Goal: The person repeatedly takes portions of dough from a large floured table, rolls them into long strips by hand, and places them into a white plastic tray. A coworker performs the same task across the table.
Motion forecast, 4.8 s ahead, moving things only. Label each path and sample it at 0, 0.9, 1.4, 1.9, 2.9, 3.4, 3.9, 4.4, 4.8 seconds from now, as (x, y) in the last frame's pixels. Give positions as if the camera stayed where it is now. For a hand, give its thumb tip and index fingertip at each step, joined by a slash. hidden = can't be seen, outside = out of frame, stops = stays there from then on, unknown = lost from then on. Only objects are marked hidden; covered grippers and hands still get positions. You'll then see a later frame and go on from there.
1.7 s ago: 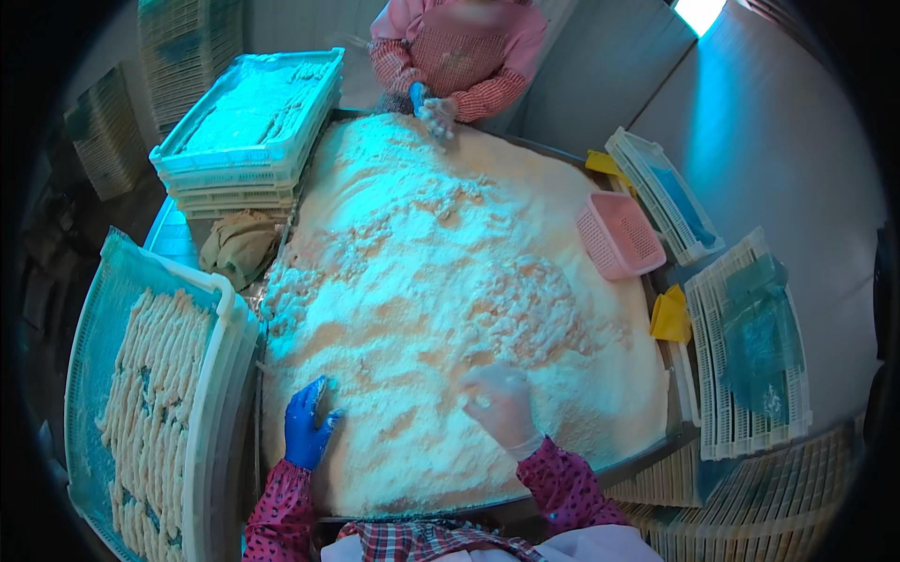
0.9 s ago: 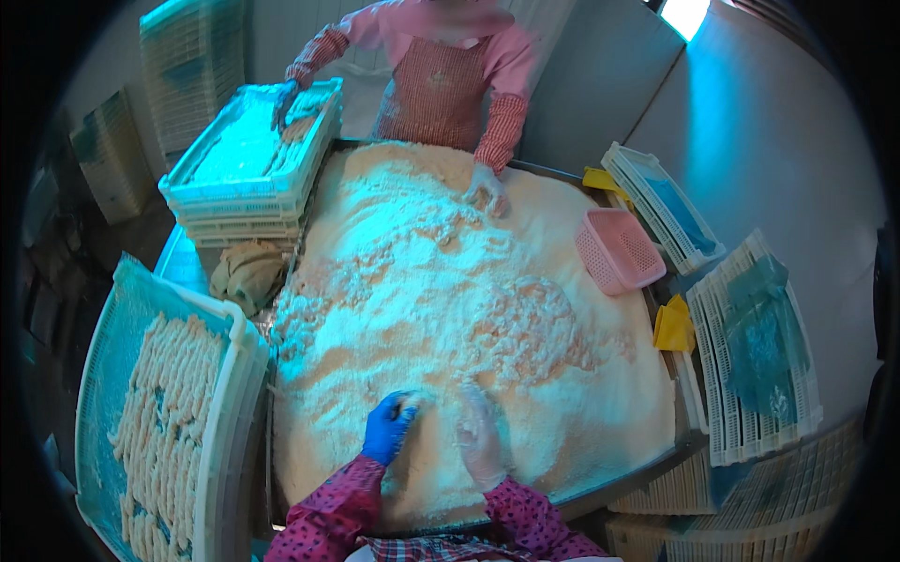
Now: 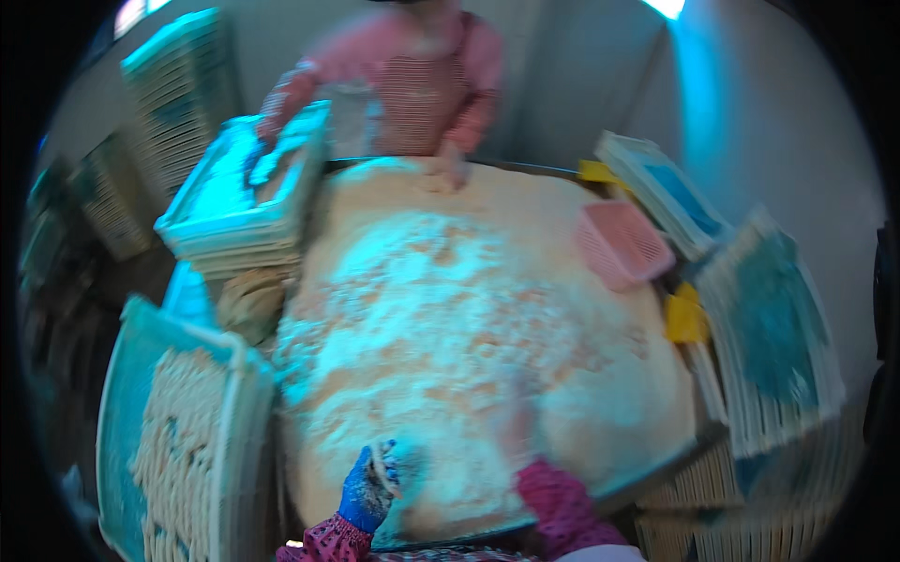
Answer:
floured dough strip: (382, 471) (163, 357) (157, 367) stops
floured dough strip: hidden hidden (497, 374) (481, 435) (406, 439) (436, 432) (426, 431) (384, 443) (390, 441)
left hand: (360, 448)/(388, 439) (156, 344)/(161, 331) (404, 451)/(407, 416) (401, 447)/(392, 413) (387, 452)/(389, 428) (405, 454)/(412, 418) (391, 447)/(390, 422) (369, 424)/(378, 411) (365, 423)/(386, 406)
right hand: (478, 407)/(490, 377) (513, 421)/(509, 412) (493, 400)/(494, 383) (479, 435)/(484, 415) (434, 446)/(422, 426) (472, 438)/(462, 415) (462, 436)/(456, 424) (446, 440)/(438, 426) (410, 467)/(401, 449)

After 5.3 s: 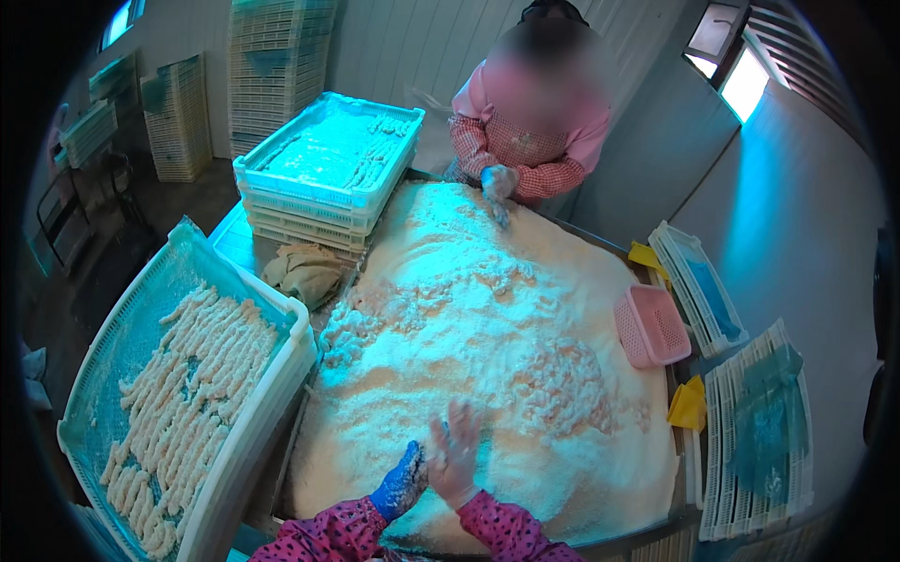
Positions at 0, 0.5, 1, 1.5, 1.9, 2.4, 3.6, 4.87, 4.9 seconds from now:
floured dough strip: (426, 458) (403, 438) (431, 472) (84, 427) (111, 456) hidden hidden hidden hidden
heap of floured dough pieces: (347, 334) (347, 334) (347, 334) (347, 334) (347, 334) (347, 334) (391, 339) (456, 379) (456, 379)
left hand: (419, 459)/(426, 433) (409, 434)/(413, 436) (424, 456)/(433, 447) (73, 424)/(82, 406) (92, 426)/(100, 416) (330, 276)/(341, 246) (411, 276)/(407, 301) (360, 459)/(351, 433) (367, 462)/(360, 437)
right hand: (424, 457)/(423, 422) (446, 465)/(464, 429) (430, 462)/(434, 426) (476, 466)/(489, 435) (527, 442)/(511, 420) (421, 401)/(392, 396) (426, 349)/(405, 332) (469, 482)/(466, 465) (474, 477)/(477, 459)

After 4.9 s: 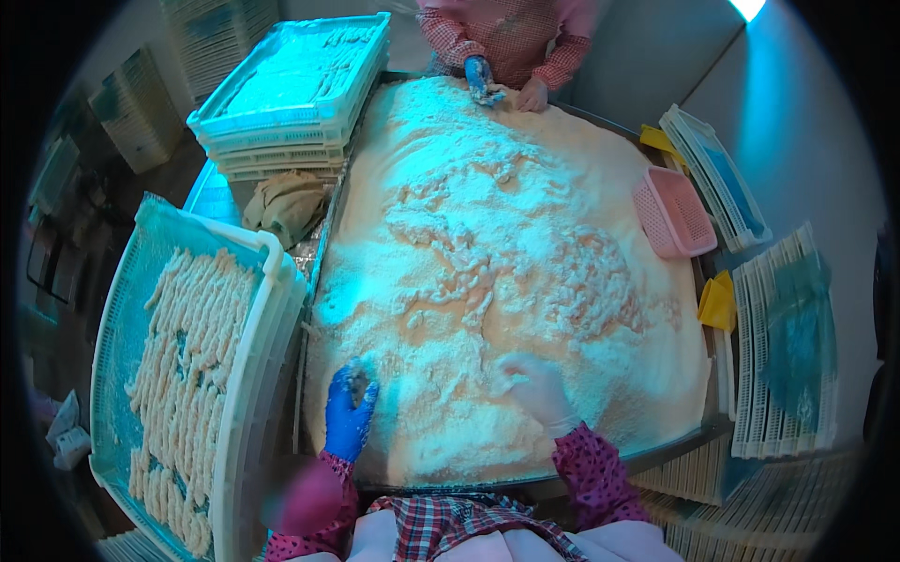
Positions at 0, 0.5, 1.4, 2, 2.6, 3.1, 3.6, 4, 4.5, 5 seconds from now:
floured dough strip: hidden (557, 342) (421, 369) (442, 364) (402, 393) (142, 353) (135, 342) (131, 351) (140, 337) (137, 364)
left hand: (377, 389)/(364, 364) (393, 387)/(385, 359) (408, 392)/(401, 352) (417, 376)/(421, 356) (388, 390)/(408, 381) (152, 358)/(167, 331) (126, 363)/(128, 349) (139, 414)/(138, 395) (143, 365)/(136, 339) (131, 377)/(130, 350)
right hand: (492, 384)/(491, 364) (537, 352)/(536, 327) (442, 386)/(440, 356) (485, 380)/(485, 356) (404, 405)/(402, 353) (465, 274)/(458, 255) (473, 277)/(461, 257) (472, 276)/(464, 257) stops

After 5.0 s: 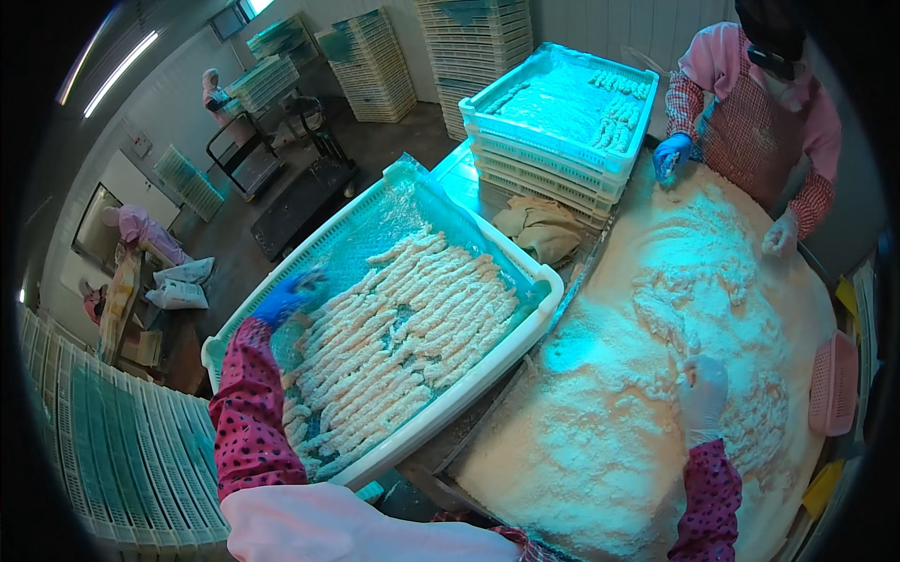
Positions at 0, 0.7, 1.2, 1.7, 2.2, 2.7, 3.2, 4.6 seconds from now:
floured dough strip: hidden hidden (552, 422) (571, 436) (555, 441) (574, 452) (603, 476) (251, 362)
left hand: (315, 301)/(326, 276) (564, 473)/(581, 432) (540, 437)/(563, 430) (571, 417)/(580, 415) (550, 418)/(568, 410) (572, 428)/(591, 416) (574, 456)/(597, 426) (231, 362)/(228, 349)
right hand: (687, 379)/(692, 365) (622, 495)/(635, 471) (642, 478)/(647, 464) (655, 440)/(662, 428) (636, 479)/(643, 463) (637, 491)/(640, 484) (577, 489)/(585, 459) (687, 390)/(696, 383)

